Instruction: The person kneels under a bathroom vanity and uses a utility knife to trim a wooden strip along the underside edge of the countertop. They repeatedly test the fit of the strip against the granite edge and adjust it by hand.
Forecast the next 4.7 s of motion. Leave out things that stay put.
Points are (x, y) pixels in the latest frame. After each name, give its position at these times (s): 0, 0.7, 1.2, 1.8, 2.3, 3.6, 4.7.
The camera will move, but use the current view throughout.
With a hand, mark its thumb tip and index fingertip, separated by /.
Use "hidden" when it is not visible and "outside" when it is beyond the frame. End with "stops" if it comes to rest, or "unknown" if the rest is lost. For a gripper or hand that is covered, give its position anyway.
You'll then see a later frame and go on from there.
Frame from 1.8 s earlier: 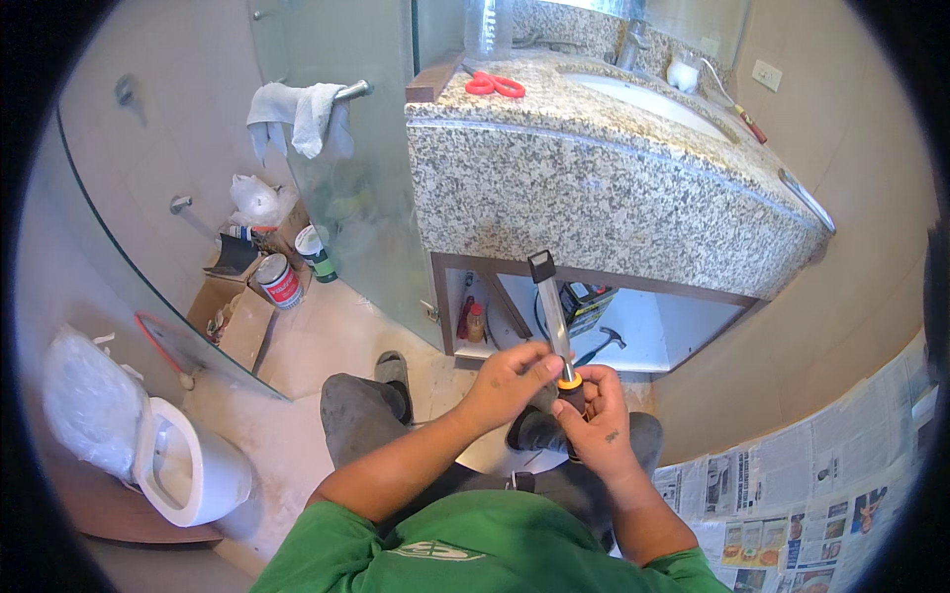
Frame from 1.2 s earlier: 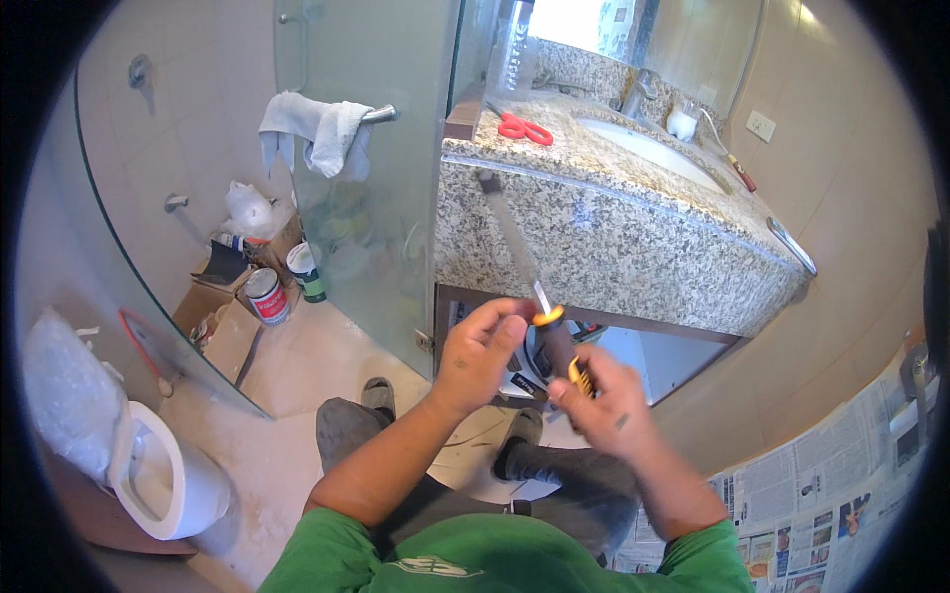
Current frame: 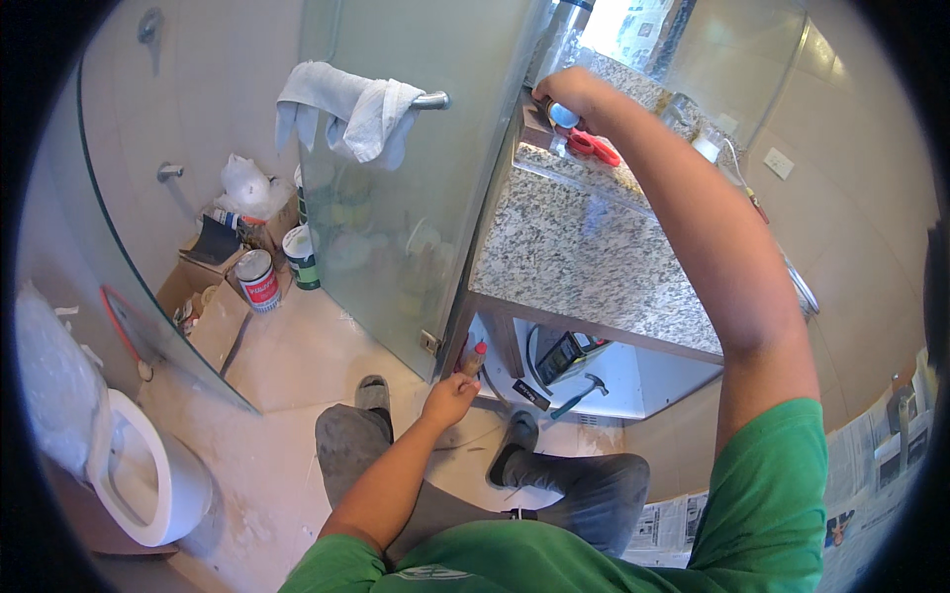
left hand: (478, 385)/(470, 385) (484, 394)/(473, 391) (485, 395)/(473, 393) (485, 400)/(474, 399) (486, 401)/(475, 397) (472, 437)/(476, 429) (510, 412)/(488, 417)
right hand: (530, 91)/(538, 102) (518, 90)/(534, 100) (531, 90)/(576, 101) (556, 51)/(553, 55) (532, 58)/(523, 54) (537, 408)/(545, 411) (540, 428)/(537, 431)

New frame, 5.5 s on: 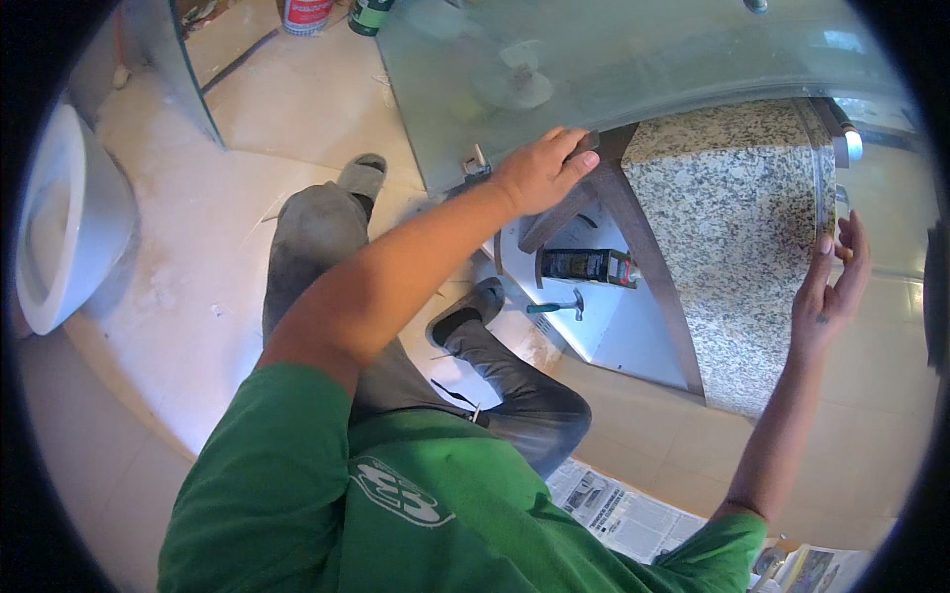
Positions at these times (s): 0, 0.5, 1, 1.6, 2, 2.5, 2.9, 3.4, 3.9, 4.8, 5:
flat dark metal plane blade: (583, 147) (590, 175) (597, 174) (607, 174) (605, 173) (604, 178) (605, 177) (605, 175) (609, 173) (616, 170) (618, 170)
left hand: (591, 160)/(584, 136) (591, 190)/(591, 166) (599, 188)/(596, 161) (602, 187)/(603, 161) (600, 185)/(599, 162) (599, 192)/(602, 165) (601, 189)/(604, 162) (602, 186)/(609, 158) (604, 183)/(612, 155) (610, 181)/(614, 151) (612, 180)/(615, 150)
right hand: (829, 237)/(852, 212) (864, 231)/(867, 199) (860, 228)/(862, 196) (867, 240)/(869, 209) (863, 235)/(866, 208) (865, 237)/(868, 209) (866, 239)/(868, 211) (866, 241)/(868, 210) (860, 234)/(867, 202) stops

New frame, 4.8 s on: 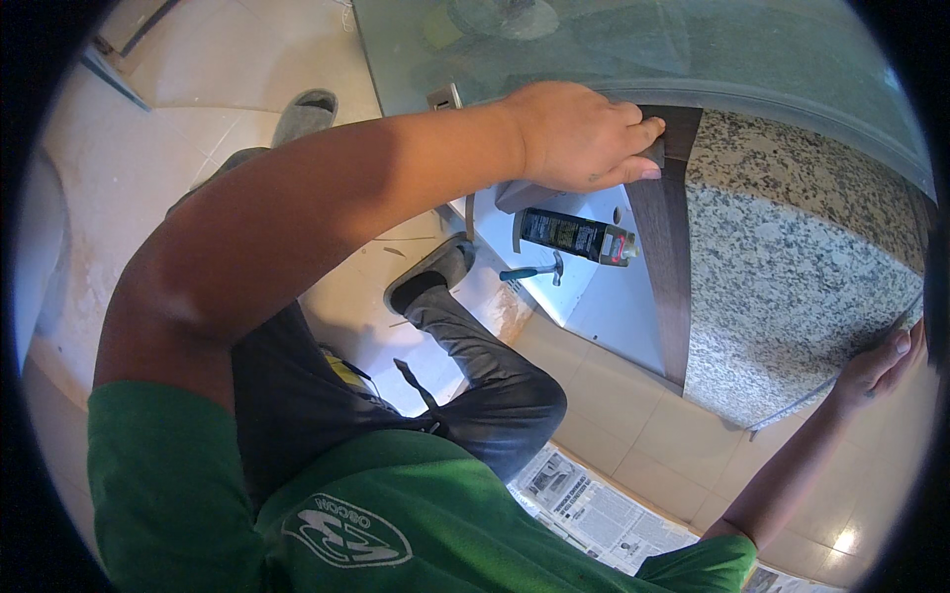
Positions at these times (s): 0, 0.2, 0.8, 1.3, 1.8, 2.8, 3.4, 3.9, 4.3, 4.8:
flat dark metal plane blade: (650, 153) (652, 152) (657, 148) (655, 159) (661, 155) (657, 126) (673, 140) (655, 127) (648, 131) (627, 143)
left hand: (644, 173)/(651, 126) (647, 171)/(652, 124) (650, 165)/(649, 119) (648, 183)/(654, 131) (657, 177)/(653, 127) (664, 167)/(657, 127) (671, 163)/(674, 138) (658, 158)/(656, 123) (639, 171)/(645, 119) (626, 185)/(621, 132)

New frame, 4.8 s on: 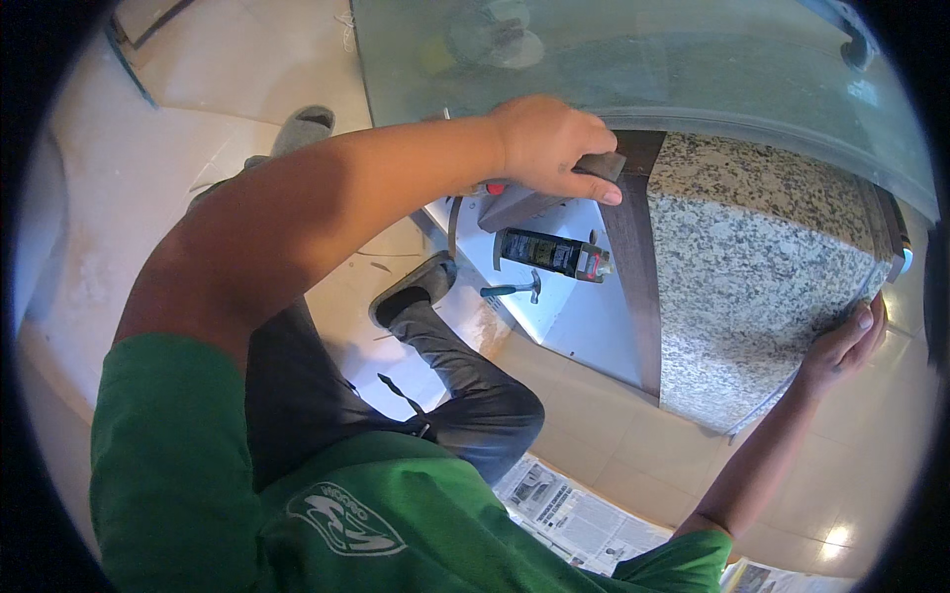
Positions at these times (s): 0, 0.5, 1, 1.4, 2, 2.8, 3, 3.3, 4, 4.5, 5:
flat dark metal plane blade: (601, 165) (613, 175) (628, 180) (632, 180) (637, 174) (642, 173) (640, 175) (643, 173) (616, 165) (641, 141) (649, 161)
left hand: (599, 201)/(596, 155) (615, 198)/(624, 148) (623, 199)/(631, 154) (627, 196)/(635, 157) (628, 192)/(636, 154) (634, 186)/(639, 150) (631, 194)/(644, 152) (631, 194)/(644, 154) (608, 184)/(619, 145) (650, 165)/(647, 156) (635, 172)/(633, 162)

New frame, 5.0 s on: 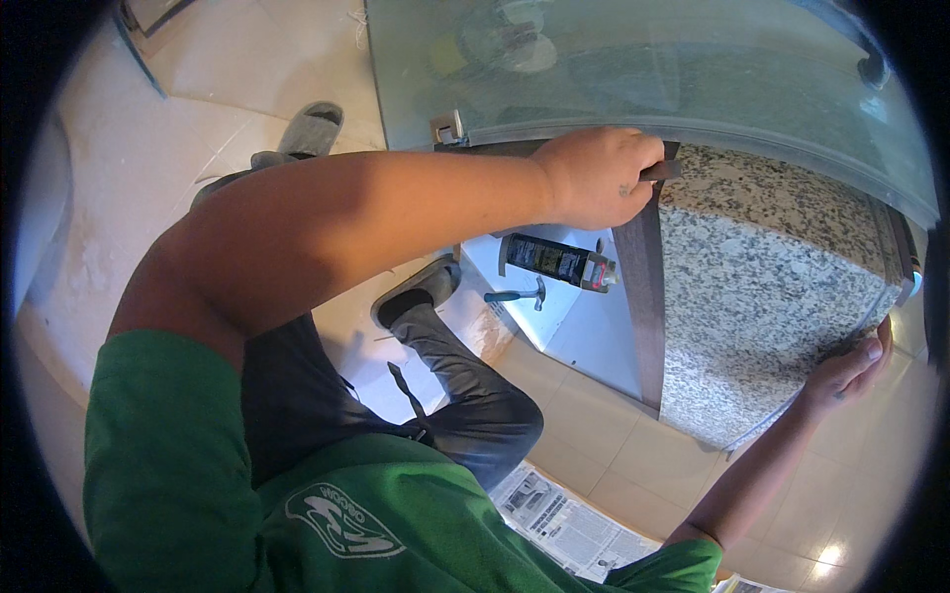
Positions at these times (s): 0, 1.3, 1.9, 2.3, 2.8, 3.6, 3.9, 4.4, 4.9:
flat dark metal plane blade: (661, 170) (668, 162) (626, 154) (623, 150) (637, 141) (615, 145) (613, 189) stops
left hand: (645, 181)/(643, 171) (662, 152)/(652, 141) (637, 172)/(615, 170) (632, 185)/(615, 168) (653, 191)/(627, 173) (603, 170)/(618, 139) (604, 219)/(621, 168) (611, 210)/(618, 163) (608, 205)/(614, 162)

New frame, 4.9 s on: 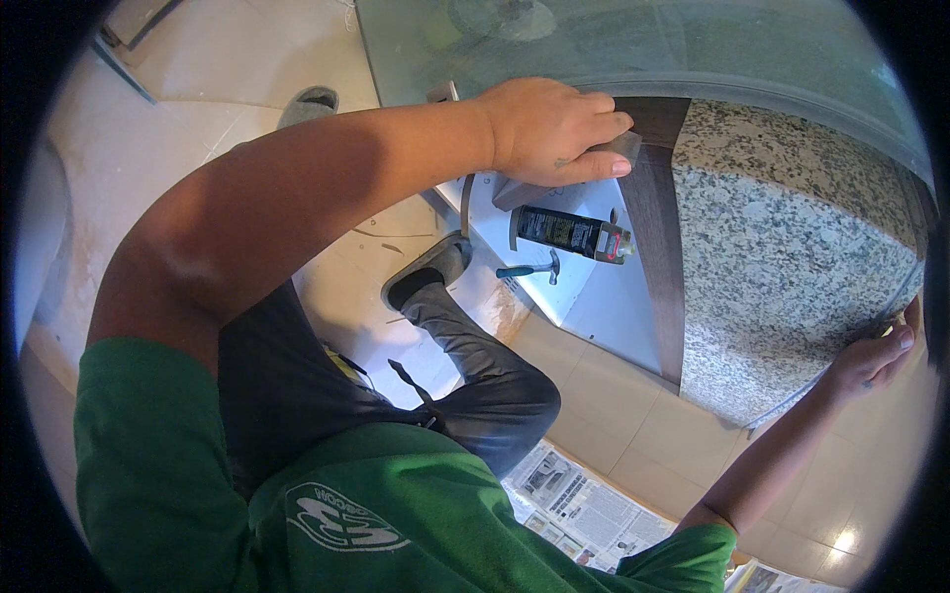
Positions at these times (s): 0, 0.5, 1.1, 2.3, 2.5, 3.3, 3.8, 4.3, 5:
flat dark metal plane blade: (622, 148) (626, 144) (634, 144) (640, 142) (641, 142) (650, 138) (651, 146) (656, 139) (657, 152)
left hand: (617, 168)/(621, 123) (621, 168)/(625, 120) (628, 165)/(628, 119) (633, 166)/(633, 114) (634, 166)/(632, 114) (644, 156)/(637, 111) (641, 168)/(644, 113) (646, 163)/(643, 113) (653, 179)/(650, 123)
right hand: (910, 340)/(912, 292) (910, 333)/(913, 288) (909, 328)/(912, 290) (908, 332)/(911, 287) (910, 327)/(916, 285) stops

